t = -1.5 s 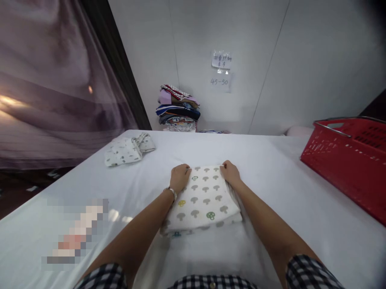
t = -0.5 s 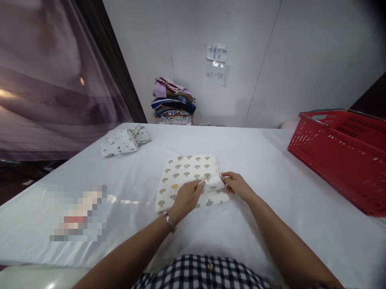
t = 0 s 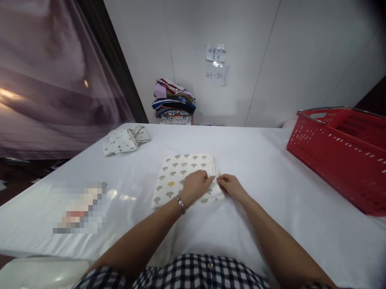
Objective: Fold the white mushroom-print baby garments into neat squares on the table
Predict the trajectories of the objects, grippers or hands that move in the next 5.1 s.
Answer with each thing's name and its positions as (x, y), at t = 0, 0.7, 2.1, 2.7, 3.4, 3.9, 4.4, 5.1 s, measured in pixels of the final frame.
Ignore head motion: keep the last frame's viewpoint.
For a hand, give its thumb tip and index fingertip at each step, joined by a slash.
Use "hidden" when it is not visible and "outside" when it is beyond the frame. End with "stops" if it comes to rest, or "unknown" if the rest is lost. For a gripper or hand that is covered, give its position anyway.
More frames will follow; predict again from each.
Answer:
left hand: (214, 178)/(207, 182) (210, 172)/(209, 178) (208, 170)/(205, 174) (214, 175)/(213, 181) (203, 192)/(205, 176) (202, 188)/(203, 175) (206, 203)/(206, 187) (161, 209)/(160, 191)
right hand: (218, 181)/(219, 183) (219, 178)/(220, 174) (217, 175)/(216, 175) (217, 175)/(216, 171) (227, 169)/(223, 163) (222, 175)/(223, 169) (220, 176)/(224, 168) (213, 200)/(201, 192)

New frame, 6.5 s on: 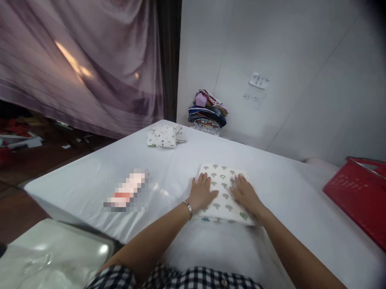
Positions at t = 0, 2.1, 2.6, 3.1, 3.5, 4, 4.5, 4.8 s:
left hand: (218, 189)/(211, 176) (202, 188)/(196, 177) (221, 187)/(213, 174) (204, 185)/(200, 176) (201, 191)/(195, 184) (202, 184)/(197, 177) (221, 180)/(215, 169) (210, 171)/(205, 165)
right hand: (231, 188)/(234, 178) (252, 199)/(257, 195) (233, 196)/(235, 182) (247, 202)/(249, 193) (257, 206)/(259, 201) (257, 210)/(261, 202) stops

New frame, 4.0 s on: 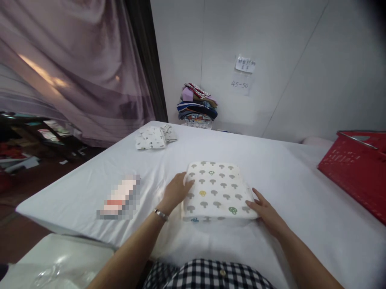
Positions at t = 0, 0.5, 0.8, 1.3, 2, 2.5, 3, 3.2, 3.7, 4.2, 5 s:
folded white mushroom-print garment: (217, 190) (219, 191) (217, 191) (215, 188) (209, 173) (207, 172) (208, 181) stops
left hand: (193, 181)/(188, 174) (212, 174)/(207, 164) (201, 166)/(196, 161) (200, 159)/(194, 155) (193, 162)/(190, 156) (193, 172)/(190, 171) (187, 176)/(178, 172) (197, 178)/(191, 168) (235, 197)/(226, 178) (222, 181)/(222, 184) (222, 187)/(223, 173)
right hand: (248, 199)/(254, 190) (247, 200)/(253, 190) (248, 200)/(254, 190) (247, 201)/(250, 189) (241, 187)/(238, 183) (225, 167)/(229, 159) (235, 188)/(238, 179) (237, 187)/(237, 180) (237, 190)/(235, 178) (236, 190)/(234, 179) (232, 194)/(229, 194)

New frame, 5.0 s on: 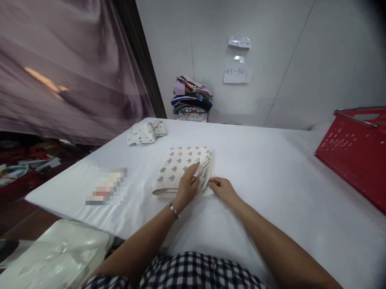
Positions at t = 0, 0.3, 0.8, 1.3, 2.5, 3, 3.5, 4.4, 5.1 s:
left hand: (197, 177)/(198, 164) (201, 180)/(203, 167) (204, 189)/(207, 173) (192, 173)/(188, 163) (206, 186)/(207, 168) (179, 161)/(174, 154) (178, 162)/(174, 155) (178, 162)/(173, 155) (202, 169)/(208, 158)
right hand: (209, 184)/(207, 184) (206, 185)/(208, 189) (208, 183)/(210, 187) (210, 183)/(210, 186) (210, 186)/(210, 189) (209, 184)/(208, 187) (211, 184)/(209, 185) (210, 161)/(210, 157) (207, 164)/(207, 157)

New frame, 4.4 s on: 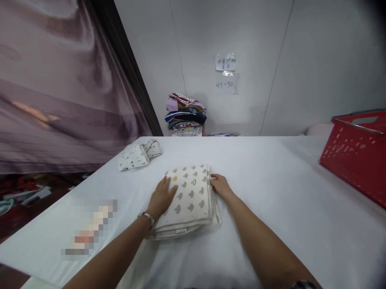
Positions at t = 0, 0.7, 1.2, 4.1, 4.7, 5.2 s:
left hand: (175, 187)/(169, 179) (201, 196)/(206, 182) (203, 196)/(207, 187) (179, 178)/(176, 171) (198, 171)/(195, 164) (198, 172)/(195, 165)
right hand: (210, 182)/(209, 176) (206, 186)/(206, 177) (209, 194)/(211, 177) (208, 169)/(216, 162) (209, 171)/(214, 162) (206, 178)/(213, 165)

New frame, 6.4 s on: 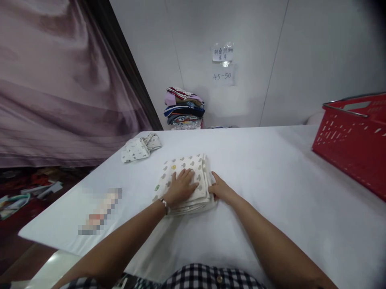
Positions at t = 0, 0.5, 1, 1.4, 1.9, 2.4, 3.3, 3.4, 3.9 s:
left hand: (198, 184)/(195, 172) (201, 185)/(202, 178) (202, 183)/(199, 184) (198, 183)/(197, 185) (201, 182)/(197, 185) (190, 178)/(186, 170) (189, 181)/(185, 171) (190, 181)/(186, 171) (179, 189)/(175, 178)
right hand: (207, 190)/(212, 172) (208, 190)/(212, 170) (209, 189)/(211, 168) (209, 180)/(215, 168) (204, 183)/(212, 169) (208, 184)/(212, 169) (208, 182)/(214, 170) (208, 182)/(214, 171) (206, 195)/(211, 174)

